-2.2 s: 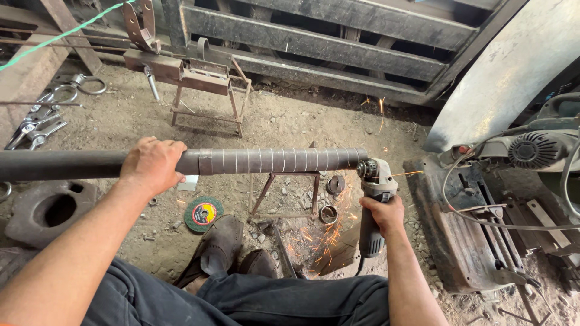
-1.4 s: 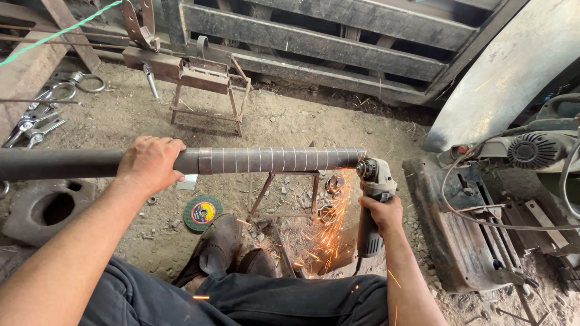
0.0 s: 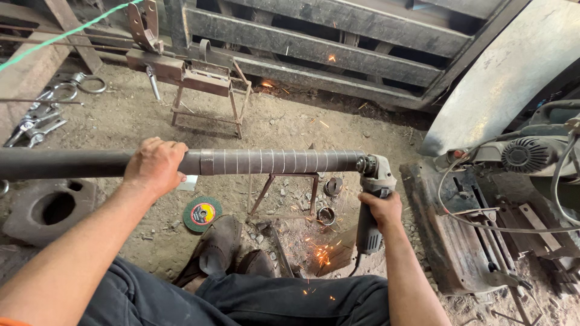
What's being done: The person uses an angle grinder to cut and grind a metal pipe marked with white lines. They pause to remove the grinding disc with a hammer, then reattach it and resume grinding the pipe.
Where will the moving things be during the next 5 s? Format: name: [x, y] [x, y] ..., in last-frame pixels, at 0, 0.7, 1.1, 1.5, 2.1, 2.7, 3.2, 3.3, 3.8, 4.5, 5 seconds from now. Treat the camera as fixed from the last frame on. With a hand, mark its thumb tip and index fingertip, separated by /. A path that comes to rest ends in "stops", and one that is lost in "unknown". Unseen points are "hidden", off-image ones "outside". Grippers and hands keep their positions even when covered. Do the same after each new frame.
angle grinder: [372, 198] [374, 198] [375, 196] [375, 196] [376, 198] [384, 214] [381, 209] [383, 210] [388, 219] [399, 227] [419, 239]
left hand: [186, 182]/[179, 156] [186, 179]/[179, 154] [184, 180]/[177, 154] [184, 180]/[178, 154] [184, 180]/[178, 156] [184, 179]/[179, 155] [184, 180]/[179, 153] [184, 180]/[180, 152] outside/[265, 321] outside outside
right hand: [362, 195]/[376, 194] [362, 196]/[371, 193] [363, 196]/[372, 192] [363, 196]/[375, 193] [364, 196]/[375, 192] [378, 205]/[380, 202] [396, 197]/[386, 197] [399, 197]/[385, 200] [384, 206]/[390, 207] [392, 215]/[402, 215] [411, 230]/[425, 228]

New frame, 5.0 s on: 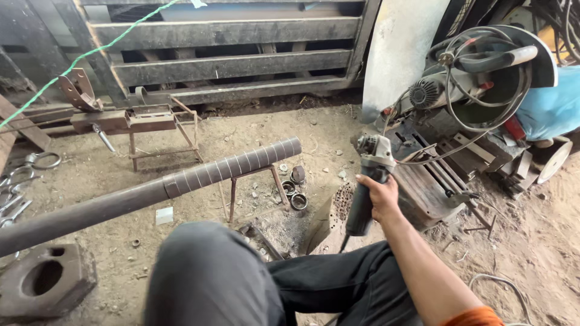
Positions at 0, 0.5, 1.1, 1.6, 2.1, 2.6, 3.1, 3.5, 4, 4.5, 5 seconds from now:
angle grinder: [368, 184] [381, 183] [343, 194] [303, 228] [299, 226] [295, 231] [296, 231] [295, 232] [294, 230] [294, 232] [294, 235]
left hand: [360, 320]/[357, 305] [389, 324]/[389, 324] [330, 241]/[297, 201] [307, 278]/[293, 262] [300, 274]/[286, 261] [298, 278]/[284, 255] [298, 279]/[284, 257] [298, 281]/[284, 262] [298, 282]/[285, 260] [299, 281]/[285, 263] [299, 283]/[286, 265]
right hand: [359, 178]/[370, 174] [375, 176]/[383, 173] [352, 192]/[335, 176] [307, 220]/[290, 215] [302, 218]/[282, 215] [297, 222]/[278, 216] stops

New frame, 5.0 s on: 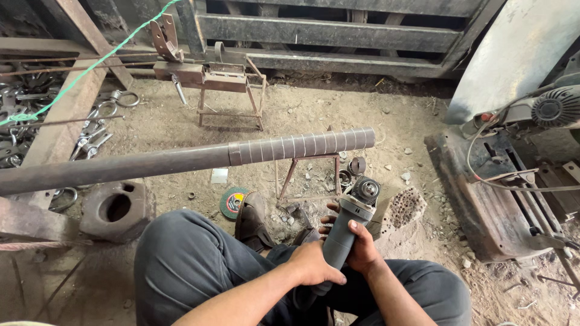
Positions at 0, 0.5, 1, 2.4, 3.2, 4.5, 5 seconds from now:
angle grinder: [345, 231] [346, 231] [346, 229] [361, 211] [359, 214] [404, 211] [363, 216]
metal hammer: [304, 220] [304, 220] [304, 220] [304, 220] [326, 233] [343, 216] [324, 216]
left hand: [342, 282]/[329, 256] [344, 281]/[328, 255] [343, 280]/[330, 254] [282, 225]/[279, 207] [307, 209]/[308, 212] [310, 203]/[316, 202] [288, 199]/[284, 200]
right hand: [352, 224]/[331, 205] [353, 223]/[331, 204] [353, 223]/[332, 203] [374, 234]/[367, 205] [368, 240]/[365, 222] [401, 234]/[408, 220] [371, 239]/[369, 224]

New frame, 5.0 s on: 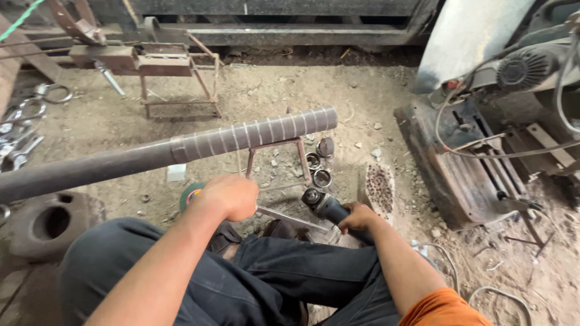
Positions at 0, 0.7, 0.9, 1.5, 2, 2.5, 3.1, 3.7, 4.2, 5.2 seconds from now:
angle grinder: [333, 211] [325, 221] stops
metal hammer: [288, 220] [295, 193] [331, 202] [433, 231] [422, 231] [423, 227] [426, 228] outside outside [374, 209]
pointed steel punch: hidden hidden hidden hidden hidden hidden [322, 180] [310, 152] [291, 153] [325, 171]
left hand: [246, 206]/[243, 206] [269, 202]/[264, 200] [301, 206]/[296, 206] [322, 241]/[319, 243] [318, 243]/[314, 244] [321, 239]/[318, 238] [329, 190]/[330, 183] [294, 145]/[286, 136] [281, 127]/[286, 126] [332, 183]/[332, 166]
right hand: [345, 232]/[343, 215] [342, 226]/[351, 215] [335, 219]/[343, 197] [428, 245]/[434, 258] [420, 245]/[427, 257] [423, 243]/[430, 255] [425, 245]/[433, 254] outside outside [364, 198]/[363, 209]

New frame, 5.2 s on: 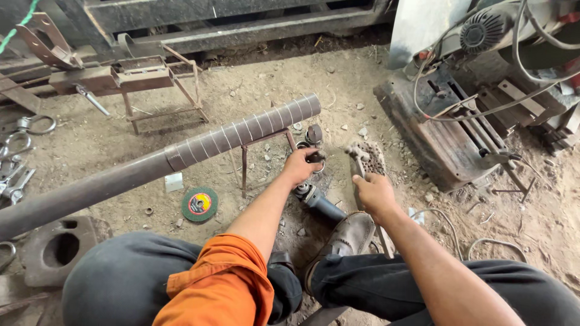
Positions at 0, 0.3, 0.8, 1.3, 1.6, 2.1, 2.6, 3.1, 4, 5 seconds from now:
metal hammer: [367, 186] [370, 188] [377, 189] [380, 190] [381, 190] [379, 189] [380, 188] [367, 203] [446, 181] [396, 180]
pointed steel punch: [314, 158] [315, 155] [323, 175] [301, 178] [300, 174] [317, 156] [325, 165] [328, 167] [328, 166] [300, 183]
left hand: [322, 168]/[320, 151] [324, 166]/[319, 148] [317, 182]/[324, 178] [310, 197]/[305, 170] [315, 188]/[300, 174] [323, 165]/[328, 155] [329, 174]/[335, 164] [331, 176]/[330, 166] [329, 175]/[328, 165] [303, 200]/[296, 187]
right hand: [356, 177]/[356, 188] [361, 176]/[359, 186] [371, 173]/[370, 182] [373, 174]/[373, 183] [371, 174]/[374, 181] [372, 174]/[372, 181] [376, 172]/[371, 180] [366, 188]/[359, 191] [398, 174]/[391, 176] [388, 181]/[385, 184]

